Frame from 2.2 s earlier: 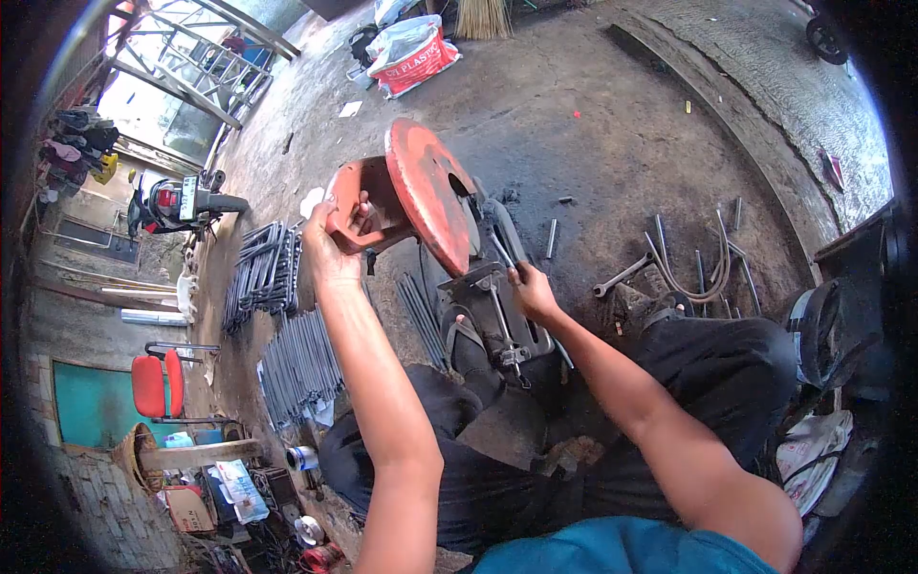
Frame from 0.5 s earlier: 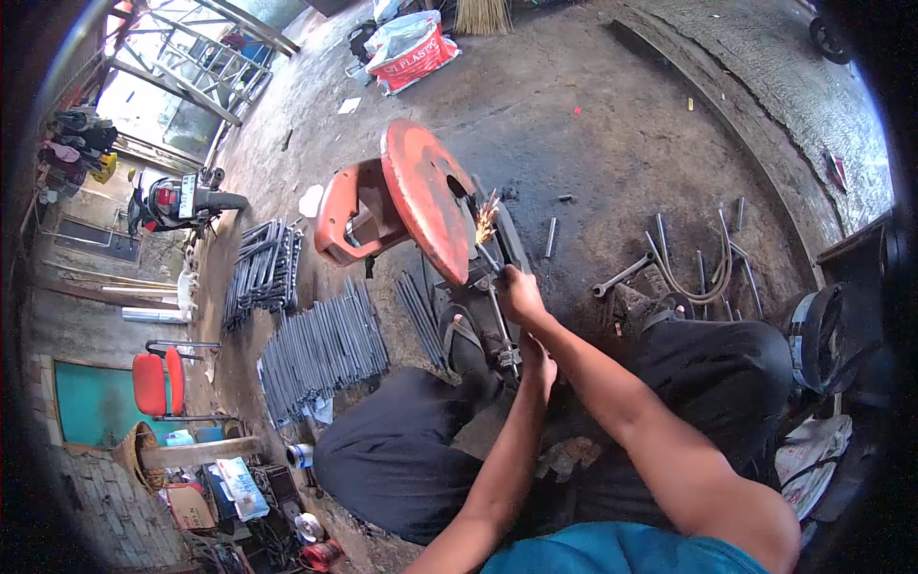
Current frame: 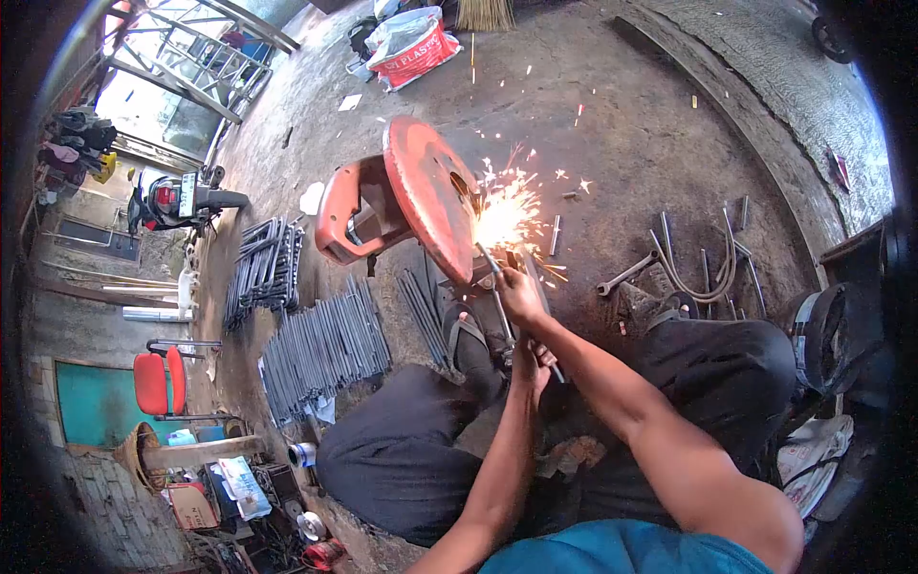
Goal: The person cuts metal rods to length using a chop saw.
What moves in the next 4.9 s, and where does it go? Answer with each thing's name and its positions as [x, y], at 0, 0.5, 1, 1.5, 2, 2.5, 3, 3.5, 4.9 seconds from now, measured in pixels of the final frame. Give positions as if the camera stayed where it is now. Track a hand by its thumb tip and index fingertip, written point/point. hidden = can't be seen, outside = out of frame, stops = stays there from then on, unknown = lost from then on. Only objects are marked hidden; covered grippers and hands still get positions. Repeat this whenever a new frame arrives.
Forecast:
right hand: [500, 273]/[504, 283] [497, 274]/[489, 285] [499, 275]/[495, 288] [495, 272]/[493, 290] [493, 273]/[491, 283] [494, 270]/[488, 287] [495, 272]/[487, 284] [494, 271]/[492, 290] [511, 258]/[505, 279]

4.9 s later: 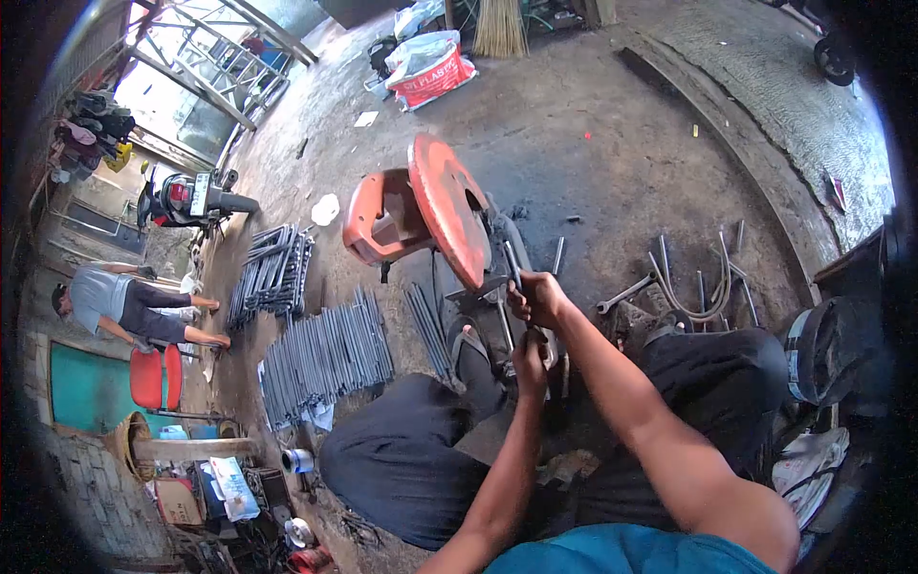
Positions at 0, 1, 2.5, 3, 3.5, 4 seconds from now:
dark gray metal rod: [526, 313] [508, 296] [464, 339] [495, 318] [495, 317] [445, 337]
left hand: [531, 331]/[542, 342] [513, 334]/[512, 323] [472, 353]/[478, 351] [500, 332]/[513, 332] [499, 330]/[519, 329] [400, 336]/[409, 329]
right hand: [518, 269]/[512, 289] [521, 236]/[508, 296] [511, 143]/[427, 209] [519, 138]/[440, 202] [521, 145]/[448, 211] [525, 171]/[469, 248]

